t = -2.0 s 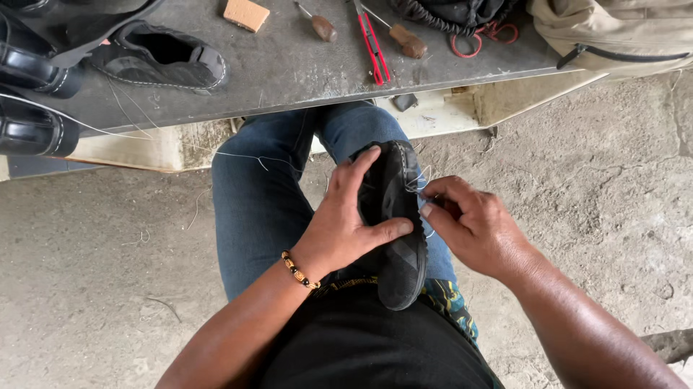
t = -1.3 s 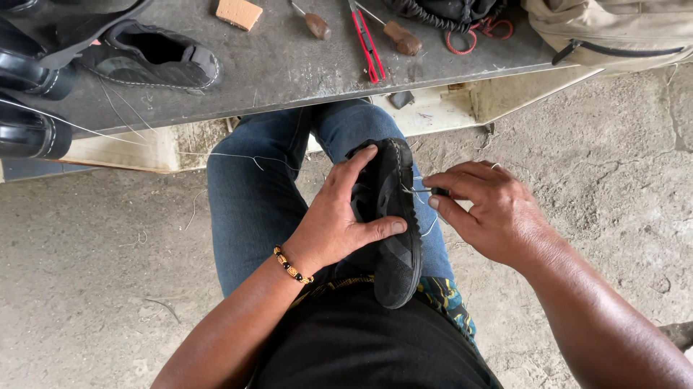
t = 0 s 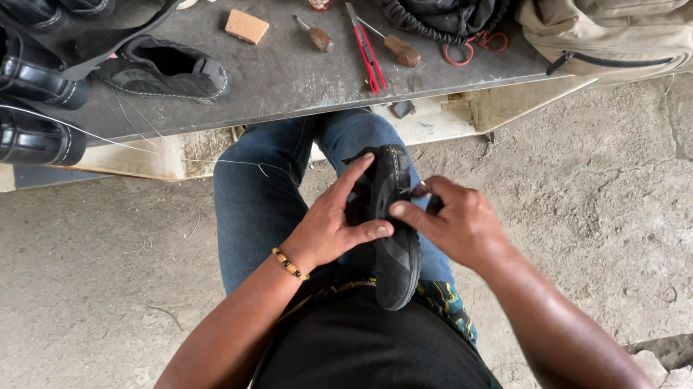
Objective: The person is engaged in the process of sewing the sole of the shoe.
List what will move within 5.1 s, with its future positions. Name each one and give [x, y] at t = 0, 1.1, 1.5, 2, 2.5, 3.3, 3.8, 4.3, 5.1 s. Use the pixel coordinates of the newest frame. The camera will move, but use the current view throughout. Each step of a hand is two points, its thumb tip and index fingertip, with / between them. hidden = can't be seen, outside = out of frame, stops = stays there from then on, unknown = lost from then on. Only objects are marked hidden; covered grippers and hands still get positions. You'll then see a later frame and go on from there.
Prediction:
dark-handled stitching awl: [434, 202] [425, 209] [426, 211] [484, 217] [438, 216] [435, 215] [411, 210] [411, 205] [416, 202]
left hand: [391, 230]/[370, 151] [352, 174]/[346, 172] [383, 203]/[370, 186] [408, 219]/[400, 198] [392, 219]/[390, 203] [392, 221]/[389, 206] [387, 221]/[384, 210] [388, 219]/[383, 210] [372, 192]/[380, 187]
right hand: [401, 206]/[420, 200] [389, 212]/[415, 193] [395, 216]/[414, 193] [476, 197]/[460, 186] [430, 218]/[416, 200] [428, 214]/[417, 206] [416, 211]/[421, 217] [409, 210]/[414, 199] [411, 204]/[426, 203]

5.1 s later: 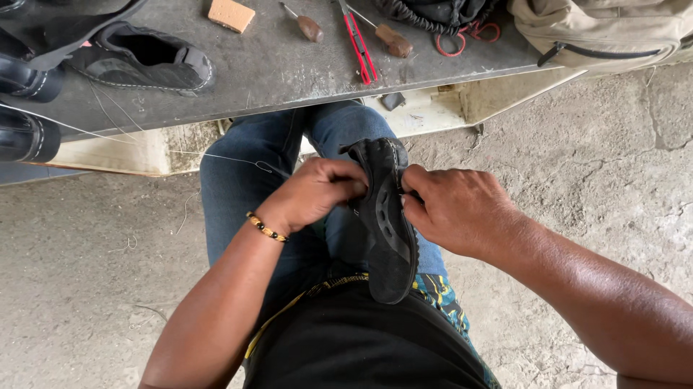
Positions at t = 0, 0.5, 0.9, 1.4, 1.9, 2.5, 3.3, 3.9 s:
dark-handled stitching awl: [409, 193] [411, 194] [410, 193] [414, 195] [414, 195] [411, 197] [465, 183] [425, 200]
long white sewing thread: [263, 165] [264, 164] [303, 170] [246, 167] [242, 172] [239, 178] [271, 163] [230, 161]
left hand: [365, 184]/[372, 179] [363, 188]/[370, 184] [297, 167]/[308, 171] [325, 173]/[326, 158] [319, 180]/[329, 184] [370, 199]/[376, 190] [375, 198]/[358, 194] [344, 174]/[315, 121]
right hand: [405, 196]/[420, 195] [409, 198]/[420, 194] [406, 197]/[419, 193] [410, 199]/[422, 194] [407, 200]/[423, 194] [403, 199]/[414, 194] [446, 189]/[443, 195] [415, 206]/[412, 194]

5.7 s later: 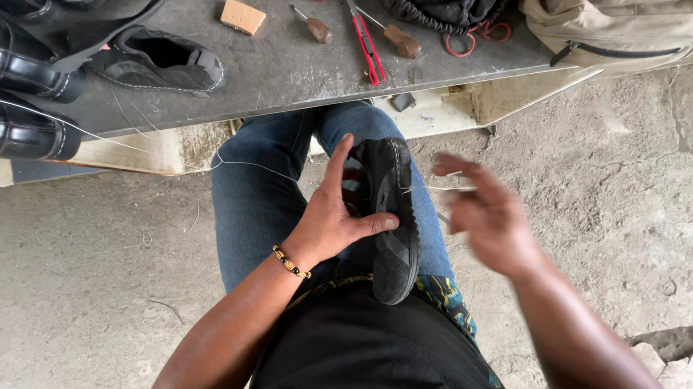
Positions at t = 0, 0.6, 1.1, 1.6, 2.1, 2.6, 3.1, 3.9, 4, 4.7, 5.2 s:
dark-handled stitching awl: [466, 200] [432, 204] [422, 206] [425, 216] [448, 215] [439, 217] [439, 218] hidden hidden hidden [413, 201]
long white sewing thread: [249, 164] [253, 164] [245, 162] [246, 174] [244, 177] [253, 179] [253, 180] [254, 179] [254, 181] [257, 182] [247, 176]
left hand: [393, 225]/[349, 138] [386, 218]/[358, 190] [335, 157]/[304, 170] [369, 178]/[360, 175] [395, 225]/[387, 202] [404, 219]/[394, 203] [393, 219]/[390, 205] [395, 220]/[392, 211] [394, 222]/[389, 212] [391, 220]/[384, 211] [355, 189]/[352, 181]
right hand: [459, 204]/[446, 171] [399, 209]/[423, 200] [390, 212]/[417, 208] [392, 212]/[417, 200] [424, 216]/[425, 193] [431, 227]/[422, 205] [431, 216]/[417, 203] [425, 219]/[426, 216] [422, 218]/[423, 217] [415, 216]/[411, 208] [411, 210]/[416, 199]

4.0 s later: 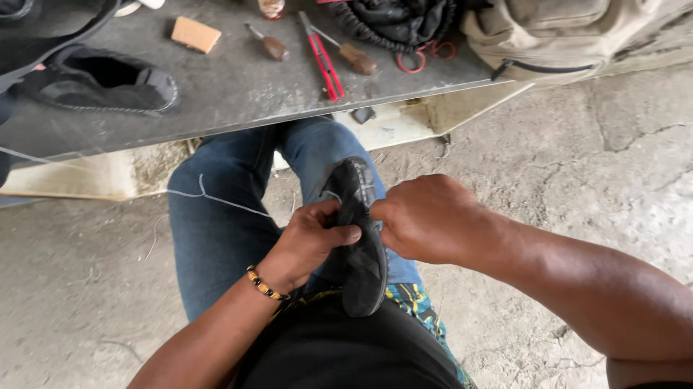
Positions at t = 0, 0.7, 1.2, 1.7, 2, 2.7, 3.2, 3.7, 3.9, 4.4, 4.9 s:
dark-handled stitching awl: hidden hidden [378, 210] [379, 212] [384, 211] [407, 205] [462, 195] [401, 213] [394, 217] [398, 203] [392, 203]
long white sewing thread: [217, 199] [220, 200] [208, 195] [200, 188] [216, 188] [207, 192] [215, 192] [254, 172] [244, 186] [230, 203] [230, 204]
left hand: [361, 232]/[356, 222] [358, 230]/[351, 222] [321, 202]/[318, 194] [297, 191]/[309, 185] [348, 211]/[353, 200] [348, 211]/[354, 202] [352, 215]/[334, 212] [239, 173]/[245, 164] [229, 174]/[226, 157] [350, 216]/[339, 198] [350, 216]/[339, 201]
right hand: [388, 226]/[389, 225] [381, 224]/[377, 217] [376, 219]/[381, 208] [378, 217]/[387, 210] [377, 216]/[387, 208] [376, 212]/[421, 208] [457, 188]/[444, 193] [372, 235]/[391, 220] [369, 236]/[387, 221] [392, 207]/[387, 197] [390, 208]/[385, 200]

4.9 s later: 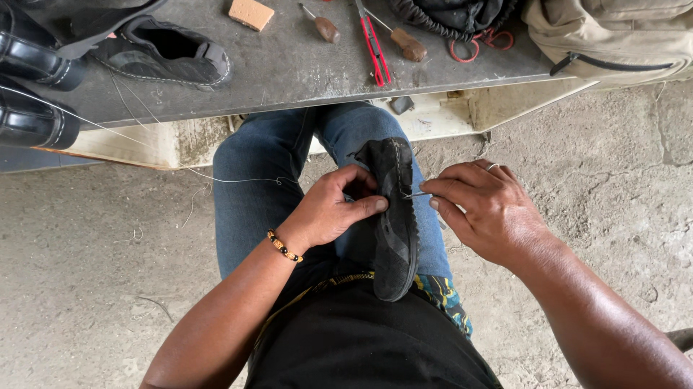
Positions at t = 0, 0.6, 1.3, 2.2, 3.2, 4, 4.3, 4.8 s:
black shoe with white stitching: [393, 216] [393, 217] [391, 214] [392, 216] [390, 215] [354, 210] [351, 220] [378, 248]
dark-handled stitching awl: [431, 194] [437, 207] hidden [435, 210] [481, 201] [409, 257] [450, 253] [450, 253]
long white sewing thread: [271, 180] [271, 180] [272, 177] [272, 178] [246, 181] [210, 197] [225, 207] [235, 230]
left hand: [386, 204]/[376, 188] [387, 203]/[375, 189] [383, 201]/[371, 187] [369, 201]/[354, 197] [338, 166]/[329, 161] [348, 219]/[342, 203] [353, 247]/[338, 230] [378, 293]/[369, 260]
right hand: [429, 199]/[425, 191] [427, 213]/[423, 202] [643, 193]/[638, 183] [394, 214]/[423, 210] [442, 193]/[447, 181] [372, 272]/[382, 215] [408, 256]/[412, 232] [389, 280]/[406, 191]

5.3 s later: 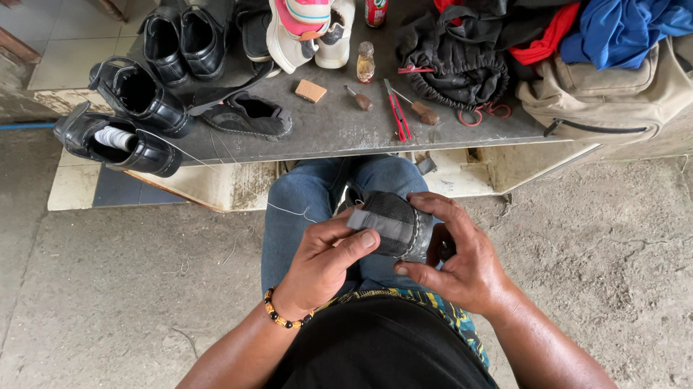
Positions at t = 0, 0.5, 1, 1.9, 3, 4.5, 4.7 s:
black shoe with white stitching: [391, 228] [394, 227] [349, 244] [296, 244] [333, 226] [344, 231] [347, 234]
dark-handled stitching awl: [444, 247] [453, 243] [395, 238] [348, 243] [376, 244] [359, 228] [357, 229]
long white sewing thread: [292, 213] [287, 214] [257, 214] [187, 175] [274, 207] [283, 210] [285, 210]
left hand: [375, 236]/[374, 250] [388, 237]/[389, 241] [355, 239]/[342, 240] [305, 268]/[318, 246] [343, 241]/[342, 228] [338, 247]/[344, 239] [338, 247]/[344, 239]
right hand: [396, 266]/[417, 202] [411, 262]/[425, 190] [375, 215]/[363, 175] [325, 254]/[323, 230] [376, 250]/[365, 233] [365, 233]/[367, 234] [364, 234]/[369, 231]

